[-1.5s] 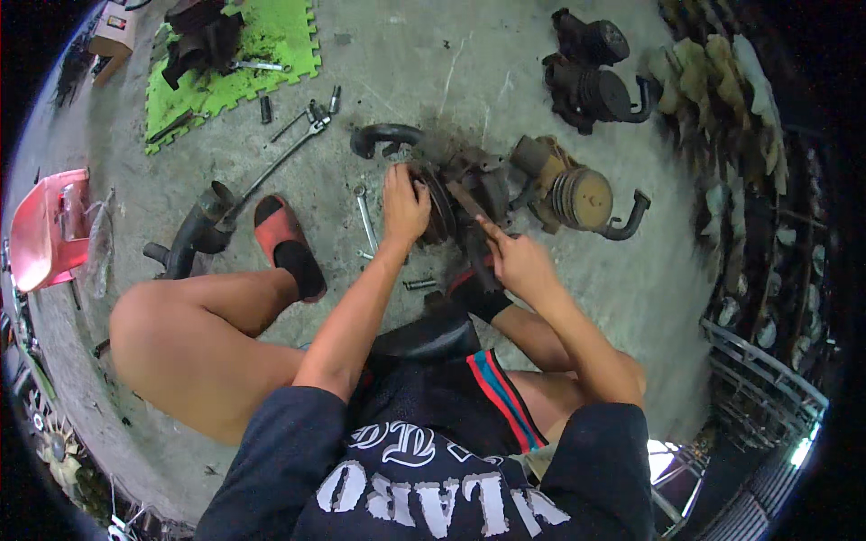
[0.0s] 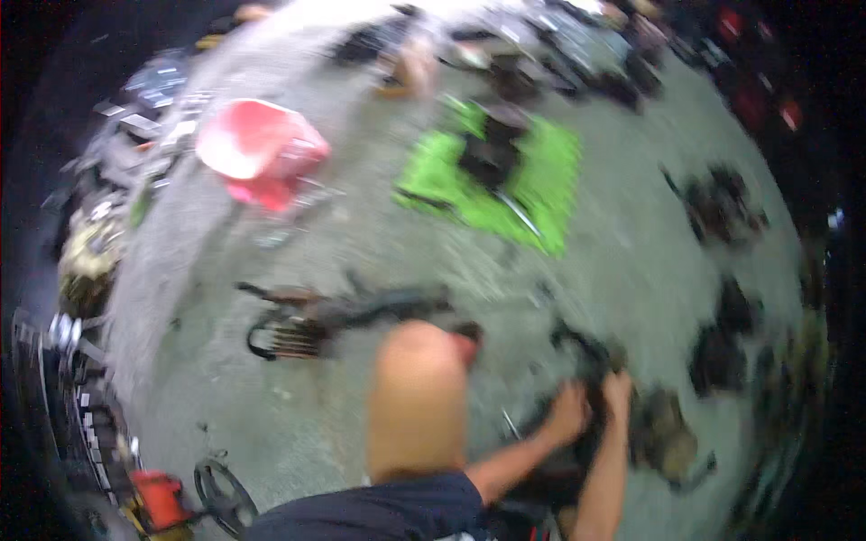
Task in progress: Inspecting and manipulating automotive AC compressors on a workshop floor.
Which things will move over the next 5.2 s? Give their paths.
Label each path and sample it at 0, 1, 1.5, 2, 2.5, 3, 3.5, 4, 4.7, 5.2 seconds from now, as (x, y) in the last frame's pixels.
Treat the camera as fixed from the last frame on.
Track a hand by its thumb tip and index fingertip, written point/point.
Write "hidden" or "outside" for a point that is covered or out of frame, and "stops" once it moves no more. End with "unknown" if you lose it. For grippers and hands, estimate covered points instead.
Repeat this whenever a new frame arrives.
dark compressor with pulley and curved pipe: (595, 413) (578, 388) (571, 399) (571, 404) (581, 403) (589, 401) (564, 396) (576, 398) (583, 375) (595, 377)
rusty flat metal file: hidden (649, 446) (630, 463) (614, 477) stops
left hand: (580, 401)/(574, 386) (550, 368)/(542, 359) (526, 335)/(531, 304) (549, 332)/(557, 320) (552, 338)/(560, 330) (548, 339)/(557, 333) (530, 330)/(527, 324) (546, 331)/(537, 324) (574, 318)/(562, 313) (568, 308)/(559, 314)
right hand: (604, 368)/(606, 368) (638, 443)/(647, 441) (596, 467)/(595, 475) (561, 455)/(565, 456) (581, 463)/(582, 463) (603, 456)/(611, 454) (601, 451)/(607, 455) (623, 432)/(631, 431) (645, 403)/(642, 398) (638, 389)/(636, 388)

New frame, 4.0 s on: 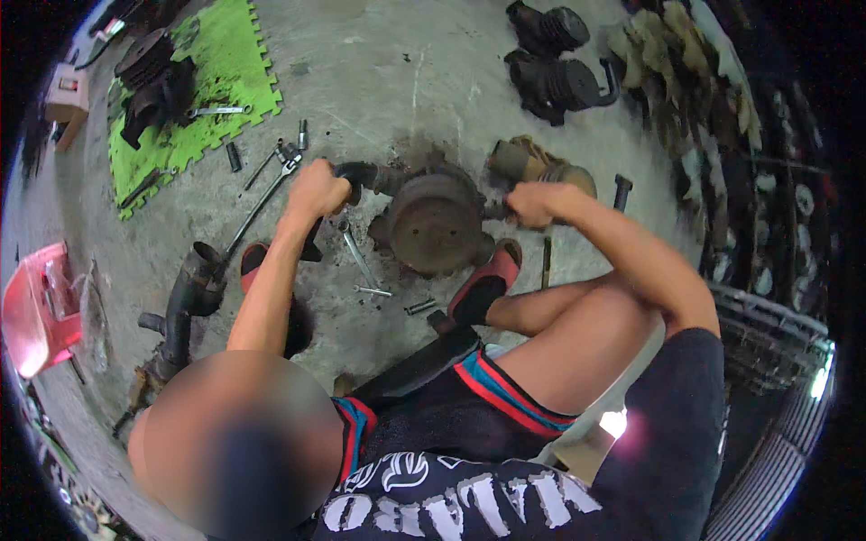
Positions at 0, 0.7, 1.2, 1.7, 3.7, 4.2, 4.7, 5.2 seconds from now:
dark compressor with pulley and curved pipe: (433, 220) (428, 187) (442, 182) (425, 176) (487, 177) (422, 170) (409, 170) (425, 172)
rusty flat metal file: (547, 261) (547, 261) (547, 261) (547, 261) (547, 261) (547, 261) (540, 264) (538, 279)
left hand: (338, 185)/(327, 184) (363, 146)/(350, 150) (350, 140)/(346, 153) (340, 134)/(332, 142) (480, 109)/(465, 89) (332, 129)/(328, 132) (320, 129)/(318, 131) (336, 128)/(331, 131)
right hand: (516, 223)/(525, 215) (523, 173)/(515, 169) (501, 166)/(498, 166) (508, 188)/(505, 184) (547, 356)/(537, 338) (638, 271)/(634, 270) (624, 329)/(625, 327) (630, 326)/(634, 321)

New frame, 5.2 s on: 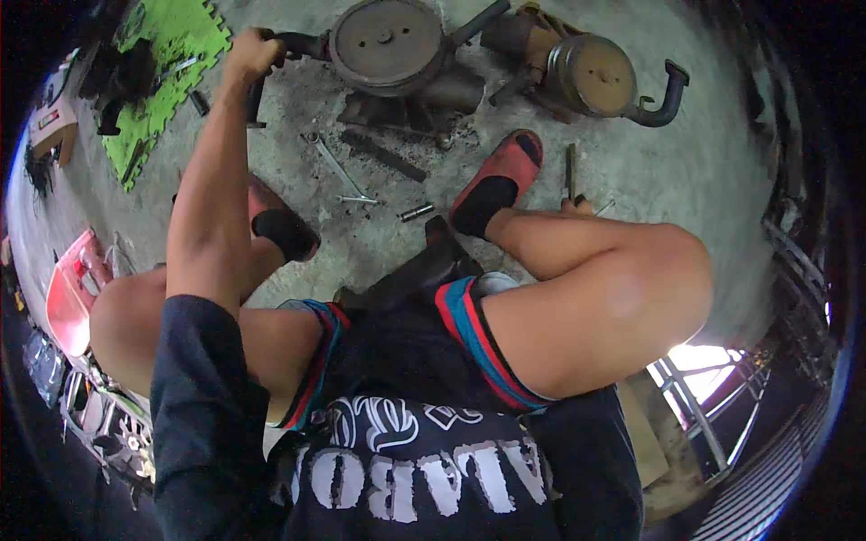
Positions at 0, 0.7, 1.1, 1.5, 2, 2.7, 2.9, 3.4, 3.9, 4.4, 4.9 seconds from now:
dark compressor with pulley and curved pipe: (395, 61) (401, 63) (398, 66) (407, 69) (404, 66) (402, 66) (410, 67) (419, 66) (413, 67) stops
rusty flat metal file: (571, 179) (762, 280) (485, 158) (467, 131) (457, 134) (456, 128) (466, 126) (466, 119) (451, 139) (475, 151) (468, 138)
left hand: (278, 44)/(279, 48) (290, 37)/(284, 47) (285, 37)/(282, 46) (294, 37)/(288, 48) (290, 43)/(278, 45) (295, 33)/(284, 35) (300, 36)/(289, 38) (307, 38)/(296, 33) (296, 39)/(287, 43) stops
right hand: (677, 261)/(684, 255) (734, 299)/(755, 291) (477, 175)/(490, 185) (460, 140)/(464, 144) (439, 150)/(437, 155) (426, 137)/(434, 141) (439, 144)/(449, 139) (434, 150)/(443, 143) (427, 158)/(435, 161) (467, 187)/(476, 186) (452, 153)/(462, 159)

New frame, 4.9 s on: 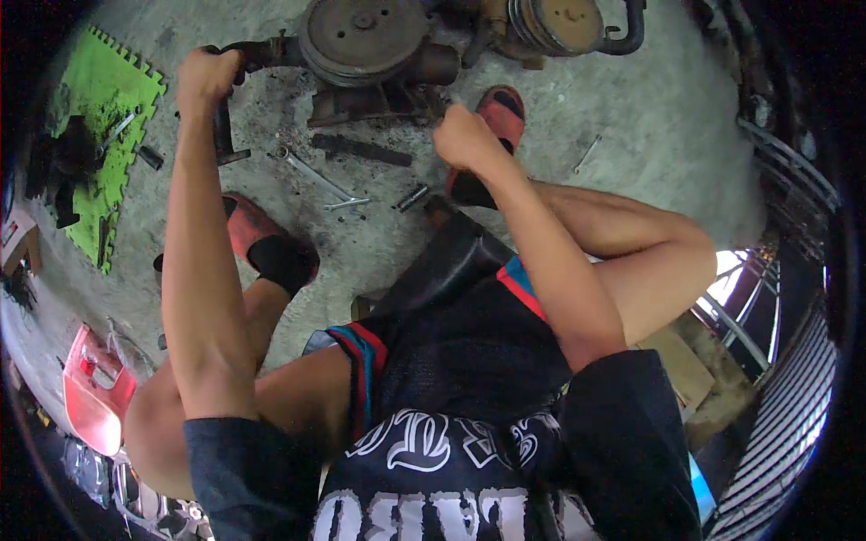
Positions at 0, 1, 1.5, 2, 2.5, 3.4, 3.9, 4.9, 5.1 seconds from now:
dark compressor with pulley and curved pipe: (368, 49) (365, 52) (365, 57) (368, 70) (372, 81) (374, 81) (369, 83) (358, 85) (346, 65)
rusty flat metal file: (441, 108) (439, 122) (472, 136) (427, 124) (470, 127) (459, 144) (414, 104) (417, 112) (472, 115)
left hand: (233, 55)/(225, 69) (228, 57)/(219, 67) (232, 53)/(224, 62) (227, 53)/(219, 68) (231, 47)/(227, 60) (233, 50)/(231, 59) (234, 50)/(231, 63) (218, 58)/(205, 75) (214, 55)/(207, 71)
right hand: (437, 126)/(447, 130) (428, 152)/(439, 147) (475, 177)/(476, 144) (432, 166)/(439, 126) (482, 176)/(481, 141) (466, 170)/(477, 154) (445, 111)/(452, 96) (462, 113)/(473, 100) (503, 115)/(512, 105)

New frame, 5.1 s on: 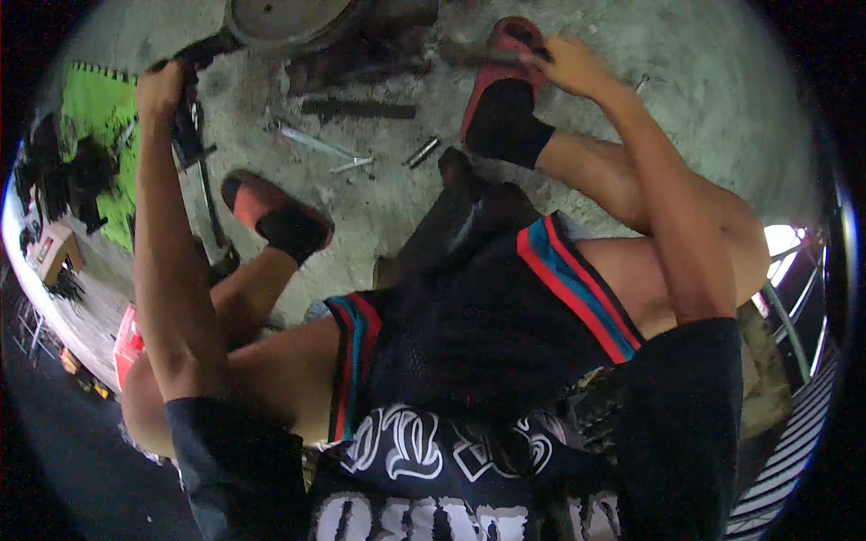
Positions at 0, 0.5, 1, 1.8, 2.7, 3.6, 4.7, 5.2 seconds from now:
dark compressor with pulley and curved pipe: (325, 27) (305, 28) (304, 29) (336, 7) (336, 4) outside (326, 12) (339, 4)
rusty flat metal file: (494, 55) (463, 88) (440, 96) (451, 52) (487, 44) (457, 68) stops
small silver wrench: (352, 165) (352, 165) (352, 165) (352, 165) (352, 165) (352, 165) (353, 181) (443, 48)
left hand: (181, 62)/(182, 75) (178, 75)/(179, 79) (178, 81)/(180, 84) (208, 52)/(206, 59) (211, 45)/(206, 51) (196, 59)/(194, 65) (199, 64)/(201, 70) (206, 58)/(205, 62)
right hand: (513, 52)/(528, 40) (506, 74)/(518, 80) (475, 109)/(472, 110) (418, 71)/(429, 82) (466, 72)/(480, 69) (603, 92)/(604, 91) (373, 186)/(376, 181) (473, 83)/(469, 65)

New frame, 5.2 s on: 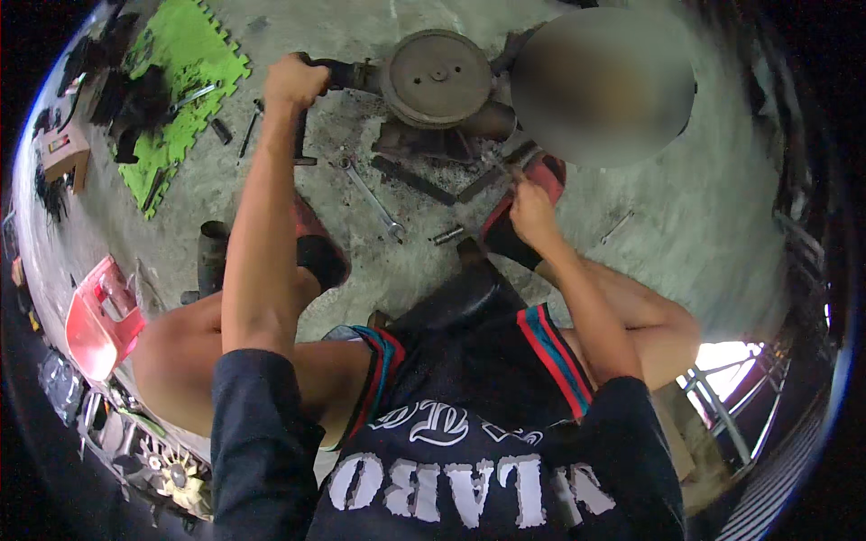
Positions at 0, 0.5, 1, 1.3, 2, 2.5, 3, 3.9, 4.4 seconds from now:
dark compressor with pulley and curved pipe: (436, 92) (419, 108) (439, 95) (466, 98) (410, 99) (378, 101) (373, 104) (381, 102) (400, 101)
small silver wrench: (502, 165) hidden hidden hidden (497, 163) (445, 167) (447, 171) (436, 166) (452, 166)
left hand: (318, 75)/(310, 77) (347, 72)/(337, 71) (349, 71)/(341, 67) (335, 83)/(321, 84) (298, 82)/(294, 81) (282, 84)/(278, 73) (278, 85)/(273, 69) (283, 85)/(270, 72) (294, 83)/(288, 79)
right hand: (507, 196)/(508, 180) (509, 152)/(510, 139) (515, 144)/(513, 133) (488, 146)/(486, 139) (526, 170)/(526, 165) (482, 172)/(482, 170) (485, 183)/(480, 174) (477, 175)/(471, 167) (486, 176)/(475, 165)

